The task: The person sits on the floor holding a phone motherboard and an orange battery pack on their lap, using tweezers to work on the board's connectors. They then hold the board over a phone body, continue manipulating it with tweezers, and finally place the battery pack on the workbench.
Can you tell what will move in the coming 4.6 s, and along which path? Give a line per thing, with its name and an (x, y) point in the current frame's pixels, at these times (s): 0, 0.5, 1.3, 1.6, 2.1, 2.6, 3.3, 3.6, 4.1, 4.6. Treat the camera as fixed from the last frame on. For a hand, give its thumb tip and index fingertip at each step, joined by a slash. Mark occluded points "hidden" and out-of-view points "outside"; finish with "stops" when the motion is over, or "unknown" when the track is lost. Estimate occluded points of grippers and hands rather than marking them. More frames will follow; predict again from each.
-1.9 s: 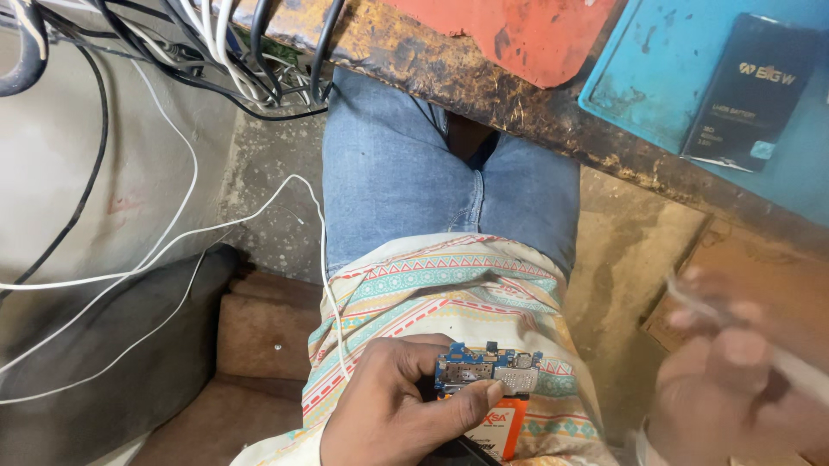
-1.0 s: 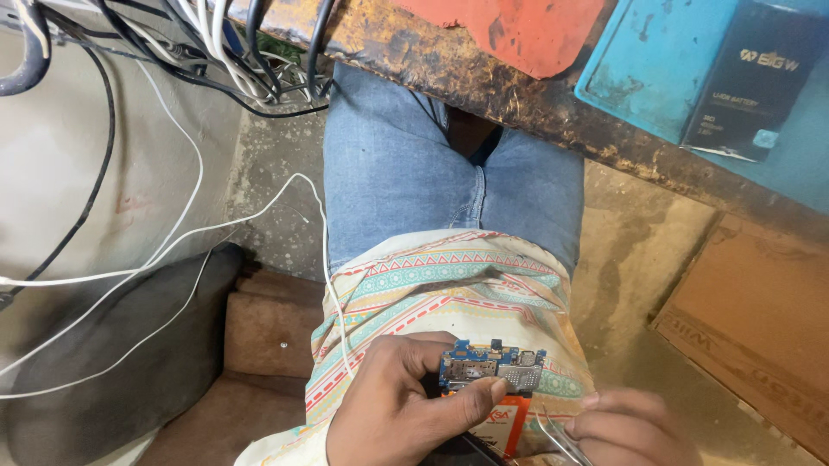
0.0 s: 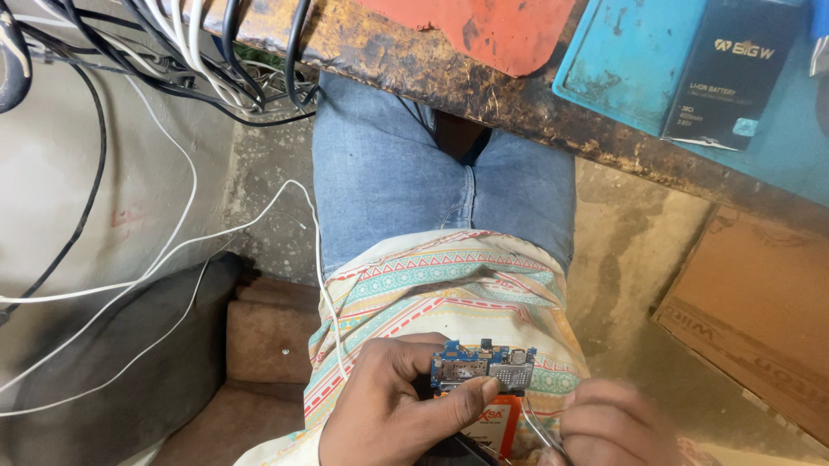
blue phone motherboard with orange battery and screen: (484, 371) (484, 373) (490, 377) (493, 379) (485, 380) (487, 378) (466, 381) (484, 376) (489, 373) (491, 370)
curved metal tweezers: (558, 448) (557, 448) (575, 465) outside (571, 462) outside (556, 460) (564, 462) (570, 462) (572, 457)
left hand: (490, 390)/(486, 392) (490, 394)/(490, 394) (498, 400)/(496, 402) (503, 400)/(491, 415) (492, 399)/(491, 406) (494, 398)/(499, 394) (476, 400)/(478, 390) (489, 396)/(491, 391) (496, 392)/(497, 396) (499, 393)/(500, 394)
right hand: (535, 436)/(569, 444) (532, 430)/(572, 443) (543, 444)/(579, 455) (550, 445)/outside (543, 443)/(569, 447) (546, 450)/(582, 454) (530, 452)/(577, 458) (540, 451)/(579, 458) (541, 445)/(576, 449) (541, 440)/(576, 445)

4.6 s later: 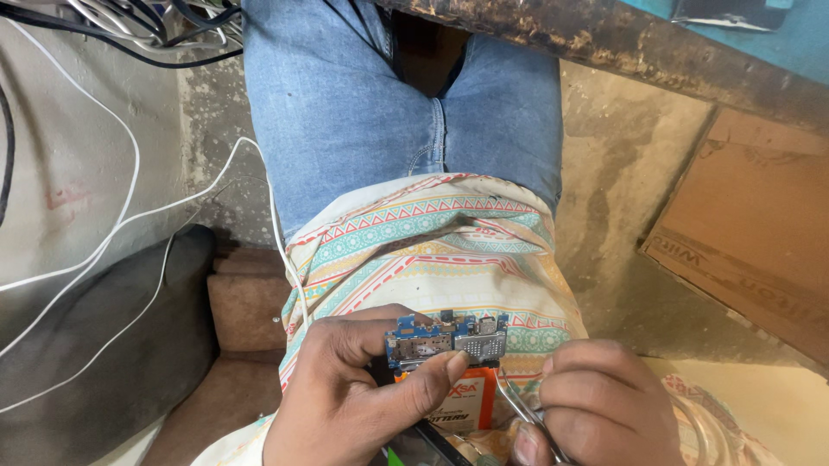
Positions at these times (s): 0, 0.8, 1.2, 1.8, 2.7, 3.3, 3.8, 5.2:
right hand: (509, 414)/(546, 417) (511, 402)/(547, 412) (508, 401)/(542, 410) stops

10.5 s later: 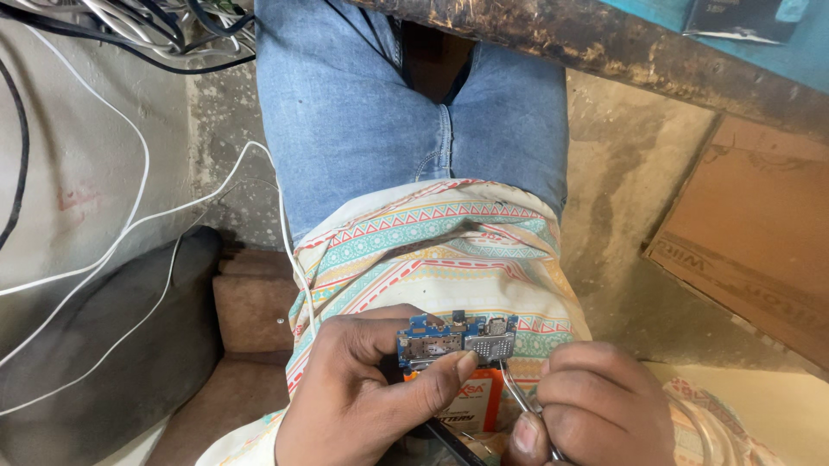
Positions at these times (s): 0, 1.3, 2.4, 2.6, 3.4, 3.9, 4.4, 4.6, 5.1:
curved metal tweezers: (540, 421) (539, 421) (549, 428) (567, 418) (775, 256) (784, 226) (781, 233) (737, 301) (578, 386)
right hand: (515, 399)/(541, 416) (513, 399)/(542, 417) (522, 410)/(554, 421) (551, 399)/(581, 432) (755, 275)/(745, 247) (762, 247)/(754, 229) (754, 247)/(749, 242) (729, 282)/(723, 270) (531, 389)/(529, 360)

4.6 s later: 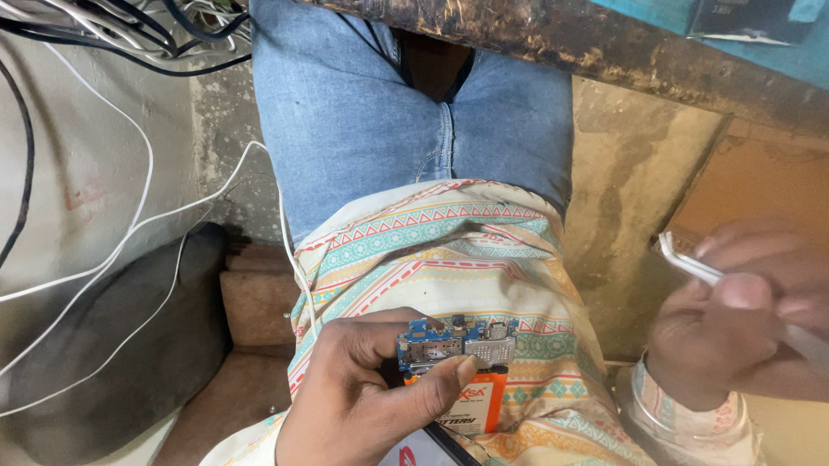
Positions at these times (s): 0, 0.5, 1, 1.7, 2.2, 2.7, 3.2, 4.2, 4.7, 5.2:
curved metal tweezers: (751, 298) (585, 386) (559, 389) (556, 388) (556, 389) (552, 386) (638, 335) (585, 429) (591, 424) (568, 431)
right hand: (743, 278)/(736, 266) (536, 389)/(533, 359) (497, 395)/(513, 380) (495, 393)/(510, 380) (495, 392)/(509, 380) (498, 396)/(516, 378) (619, 324)/(584, 327) (581, 451)/(618, 426) (572, 451)/(595, 436) (547, 442)/(572, 418)

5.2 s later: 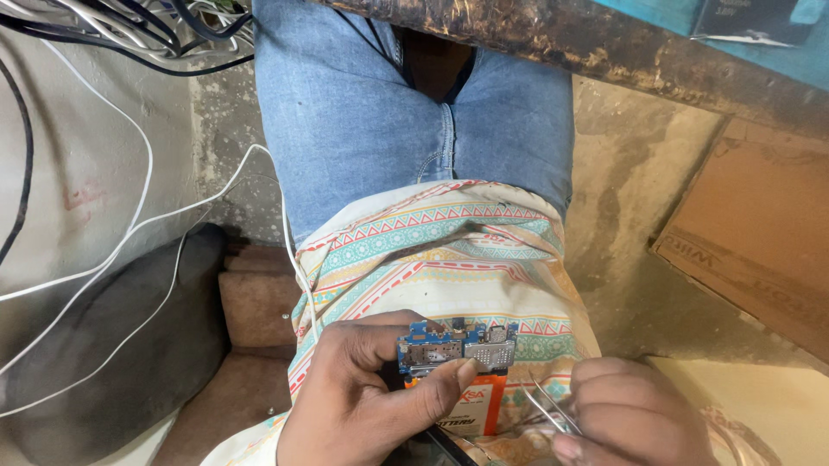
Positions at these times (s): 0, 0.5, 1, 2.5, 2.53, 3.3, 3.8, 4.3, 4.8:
curved metal tweezers: (571, 432) (550, 437) (582, 428) (637, 406) (637, 413) (566, 433) (542, 437) stops
right hand: (550, 444)/(576, 419) (540, 450)/(576, 425) (603, 452)/(601, 418) (622, 416)/(645, 389) (625, 420)/(646, 393) (561, 450)/(590, 449) (521, 445)/(566, 439) (512, 439)/(557, 432) (508, 436)/(553, 431)

